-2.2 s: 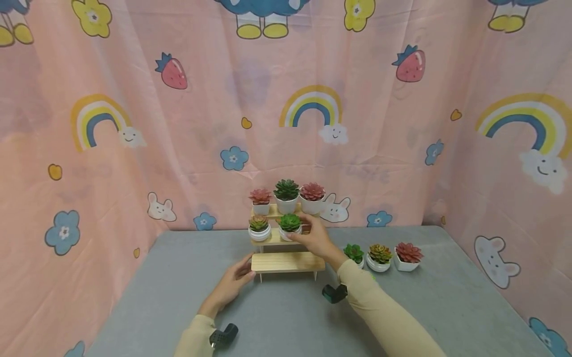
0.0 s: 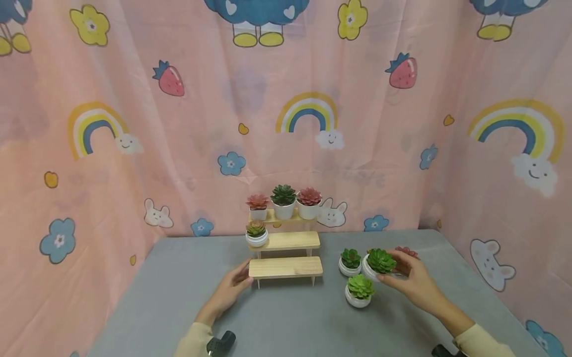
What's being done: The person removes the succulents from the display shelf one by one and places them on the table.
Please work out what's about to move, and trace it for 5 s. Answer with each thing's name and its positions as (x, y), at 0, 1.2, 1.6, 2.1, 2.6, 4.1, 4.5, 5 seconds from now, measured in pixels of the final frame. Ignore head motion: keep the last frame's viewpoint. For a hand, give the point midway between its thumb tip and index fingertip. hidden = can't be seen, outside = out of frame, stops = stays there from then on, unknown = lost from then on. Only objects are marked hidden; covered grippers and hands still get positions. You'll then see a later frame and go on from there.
green succulent in low round white pot: (379, 265) (394, 288) stops
right hand: (386, 260) (401, 286) (401, 288) (402, 288) (400, 270) (314, 242) (294, 236) (277, 231)

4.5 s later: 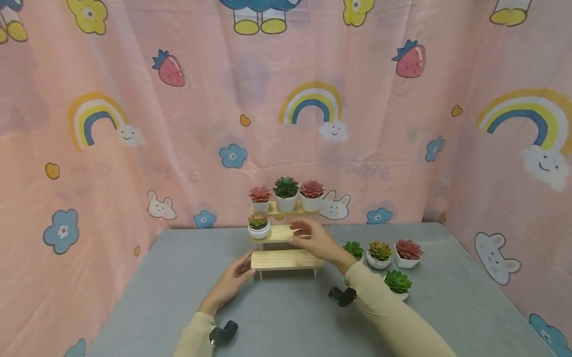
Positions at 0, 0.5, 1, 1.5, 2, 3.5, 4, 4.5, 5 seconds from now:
orange-green succulent in ribbed white pot: (258, 226) (258, 226) (259, 227) (259, 227) (262, 228) (293, 242) (303, 245) (325, 251) (341, 256)
right hand: (297, 229) (279, 225) (269, 223) (268, 223) (270, 225) (300, 240) (311, 242) (332, 248) (347, 252)

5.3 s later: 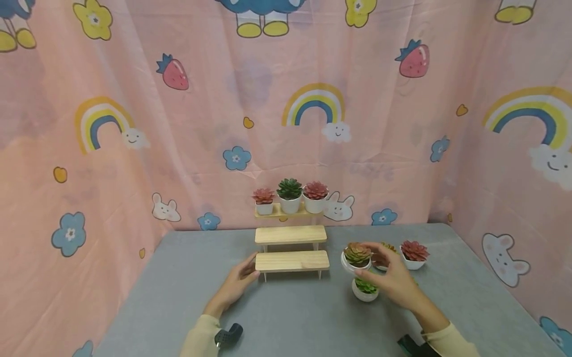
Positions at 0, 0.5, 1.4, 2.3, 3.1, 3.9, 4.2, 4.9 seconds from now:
orange-green succulent in ribbed white pot: (357, 259) (383, 259) (426, 264) (432, 285) (433, 284) stops
right hand: (364, 254) (388, 253) (432, 259) (436, 279) (438, 274) (436, 252) (423, 248) (385, 226)

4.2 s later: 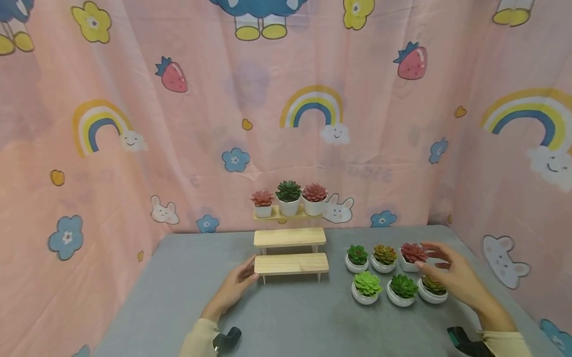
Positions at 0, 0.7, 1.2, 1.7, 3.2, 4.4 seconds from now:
right hand: (422, 250) (384, 228) (359, 216) (340, 203) (320, 194) (330, 197)

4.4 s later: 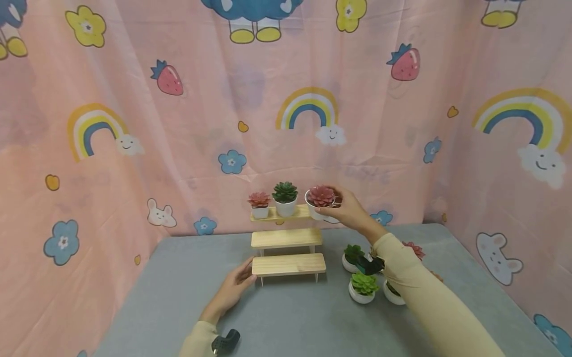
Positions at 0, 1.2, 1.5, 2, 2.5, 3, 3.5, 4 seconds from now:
red succulent in tall round white pot: (321, 201) (340, 240) (349, 255) (362, 275) (369, 293) (378, 316) (380, 319) (382, 321)
right hand: (326, 197) (347, 234) (355, 248) (368, 266) (374, 284) (383, 305) (385, 307) (388, 310)

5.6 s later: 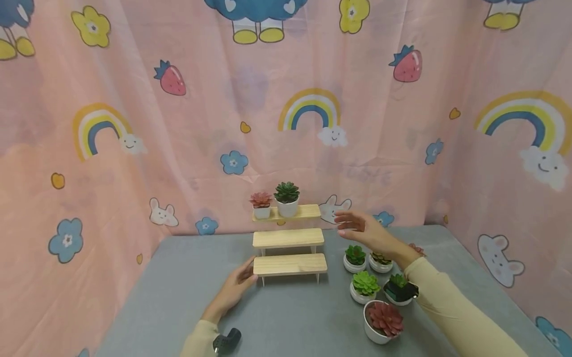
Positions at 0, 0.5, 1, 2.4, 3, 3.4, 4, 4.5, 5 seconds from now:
dark green succulent in tall white pot: (287, 198) (287, 198) (287, 198) (291, 198) (304, 195) (316, 200) (336, 211) (356, 224) (374, 236)
right hand: (344, 223) (328, 208) (315, 200) (300, 193) (313, 193) (324, 197) (346, 209) (365, 219) (385, 231)

